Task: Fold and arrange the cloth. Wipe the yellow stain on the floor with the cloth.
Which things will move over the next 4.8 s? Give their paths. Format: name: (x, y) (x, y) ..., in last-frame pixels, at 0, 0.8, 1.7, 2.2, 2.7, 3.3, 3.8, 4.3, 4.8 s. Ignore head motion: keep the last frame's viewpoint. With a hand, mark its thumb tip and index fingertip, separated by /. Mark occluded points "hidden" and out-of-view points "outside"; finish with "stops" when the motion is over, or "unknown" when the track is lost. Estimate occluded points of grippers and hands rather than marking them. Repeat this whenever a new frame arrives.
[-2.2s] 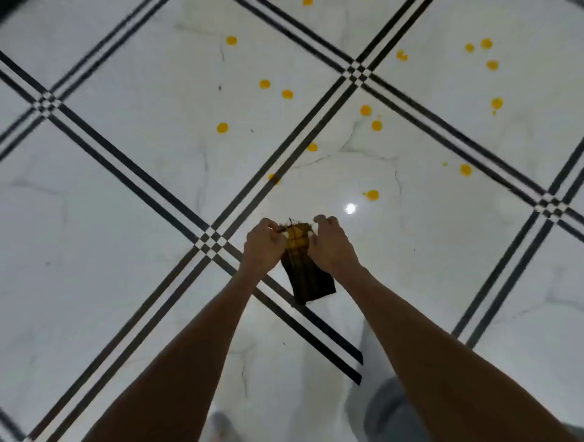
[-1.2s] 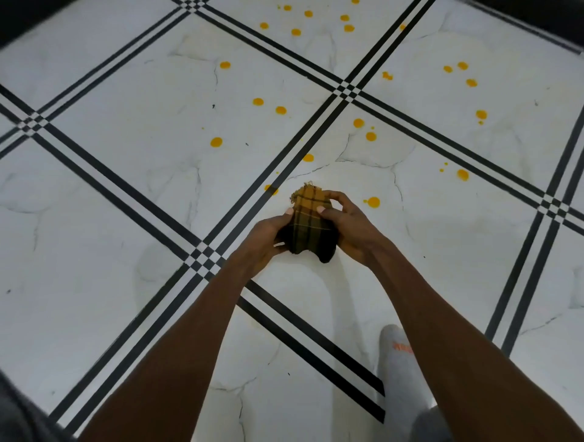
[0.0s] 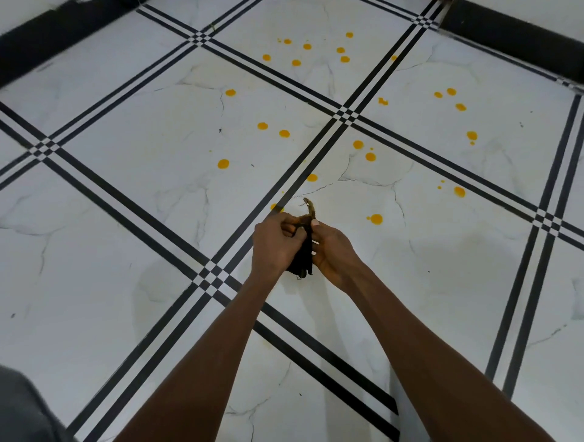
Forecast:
yellow and dark plaid cloth: (304, 244) (311, 235) (309, 235) (394, 203) (363, 232) (295, 194) (297, 176) (337, 174) (334, 157)
left hand: (302, 227)/(298, 220) (301, 222)/(299, 218) (301, 214)/(307, 215) (335, 208)/(326, 204) (251, 220)/(251, 217) (248, 214)/(243, 194) (250, 212)/(246, 192) (300, 182)/(299, 164) (304, 173)/(301, 156)
right hand: (314, 224)/(297, 223) (320, 220)/(311, 214) (323, 219)/(313, 222) (420, 164)/(411, 160) (344, 233)/(349, 211) (277, 195)/(279, 173) (283, 180)/(284, 158) (323, 178)/(316, 159) (321, 159)/(319, 141)

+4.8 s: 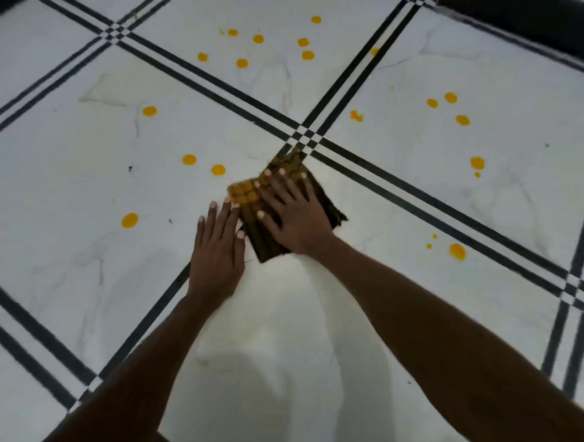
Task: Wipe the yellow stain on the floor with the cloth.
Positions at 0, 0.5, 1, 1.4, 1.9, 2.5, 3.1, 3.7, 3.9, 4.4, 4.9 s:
yellow and dark plaid cloth: (283, 206) (375, 245) (368, 236) (343, 233) (342, 229) (386, 207) (416, 224) (491, 185) (478, 133) (448, 93) (457, 97)
left hand: (237, 235)/(235, 207) (309, 221)/(315, 194) (306, 218)/(312, 191) (284, 210)/(288, 184) (290, 207)/(289, 185) (372, 179)/(375, 160) (353, 215)/(361, 205) (349, 169)/(349, 161) (338, 138)/(332, 129) (335, 132)/(325, 109) (334, 132)/(325, 109)
right hand: (262, 211)/(261, 183) (349, 234)/(363, 207) (347, 227)/(357, 199) (323, 238)/(324, 205) (322, 223)/(325, 198) (414, 198)/(422, 192) (424, 231)/(427, 217) (470, 172)/(485, 156) (461, 121)/(476, 108) (432, 83)/(442, 67) (438, 87)/(447, 67)

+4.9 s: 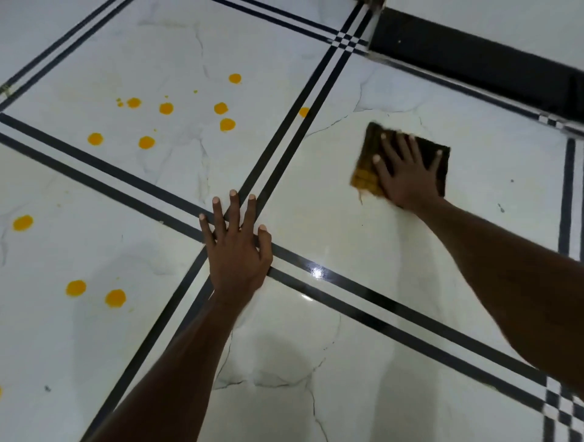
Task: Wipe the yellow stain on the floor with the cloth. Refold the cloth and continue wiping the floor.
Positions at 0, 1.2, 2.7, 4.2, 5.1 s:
yellow and dark plaid cloth: (401, 165) (331, 255) (334, 224) (336, 184) (299, 239)
left hand: (261, 227)/(248, 197) (268, 227)/(251, 195) (312, 227)/(301, 223) (347, 161)/(331, 151) (289, 191)/(293, 213)
right hand: (378, 156)/(386, 130) (301, 259)/(302, 224) (355, 212)/(366, 186) (376, 128)/(361, 142) (336, 183)/(317, 204)

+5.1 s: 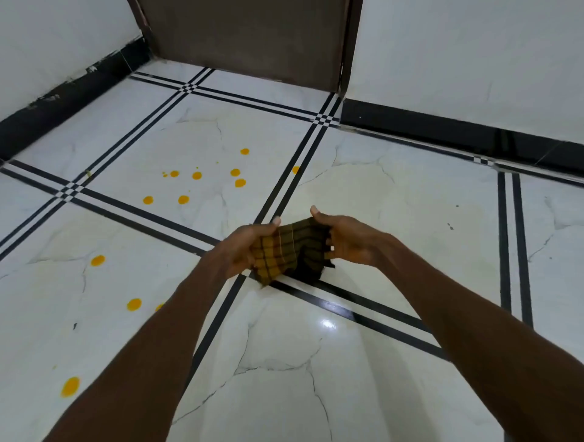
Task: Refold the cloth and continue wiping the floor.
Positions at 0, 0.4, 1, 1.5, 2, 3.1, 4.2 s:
yellow and dark plaid cloth: (291, 251) (290, 234) (293, 202) (287, 197) (281, 200) hidden (72, 371)
left hand: (281, 218)/(287, 235) (267, 213)/(262, 209) (282, 210)/(276, 183) (270, 182)/(263, 186) (246, 158)/(257, 167) unknown
right hand: (310, 212)/(302, 228) (314, 210)/(323, 188) (325, 202)/(321, 187) (324, 171)/(317, 176) (319, 167)/(303, 170) unknown

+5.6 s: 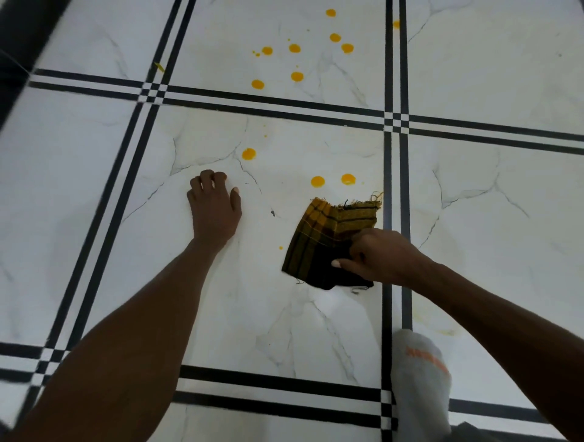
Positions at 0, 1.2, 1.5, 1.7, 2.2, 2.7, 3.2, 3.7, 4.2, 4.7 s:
yellow and dark plaid cloth: (331, 243) (332, 137) (277, 149) (259, 153) (303, 220) (326, 206) (339, 206) (311, 179) (266, 177) (279, 147)
left hand: (232, 191)/(219, 184) (212, 183)/(200, 159) (204, 184)/(193, 160) (196, 181)/(184, 157) (197, 182)/(186, 159) (197, 182)/(186, 159) (195, 183)/(185, 158) (197, 185)/(186, 160) (237, 160)/(227, 165) (274, 116)/(264, 110)
right hand: (336, 258)/(366, 265) (308, 134)/(325, 109) (255, 159)/(245, 136) (240, 160)/(229, 142) (278, 218)/(282, 189) (302, 201)/(305, 175) (310, 196)/(325, 168) (285, 175)/(296, 148) (276, 154)/(278, 134) (289, 127)/(294, 125)

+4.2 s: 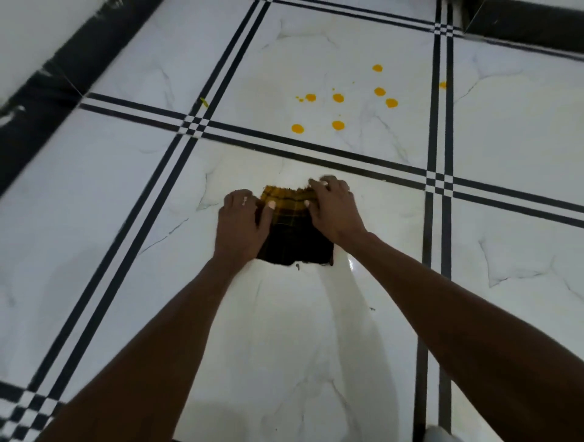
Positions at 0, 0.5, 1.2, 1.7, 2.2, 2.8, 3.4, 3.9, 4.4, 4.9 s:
yellow and dark plaid cloth: (295, 226) (313, 197) (358, 71) (344, 99) (348, 61) (340, 159) (316, 114) (301, 120) (317, 102) (367, 101)
left hand: (267, 206)/(255, 208) (313, 166)/(303, 158) (324, 62)/(330, 57) (307, 109)/(322, 102) (333, 64)/(334, 60) (262, 120)/(262, 112) (262, 119)/(259, 102) stops
right hand: (308, 203)/(313, 182) (327, 177)/(330, 176) (384, 69)/(377, 63) (359, 121)/(350, 119) (379, 72)/(374, 71) (328, 150)/(333, 133) (299, 117)/(296, 98) (287, 122)/(276, 107) (304, 97)/(302, 84) (352, 91)/(355, 79)

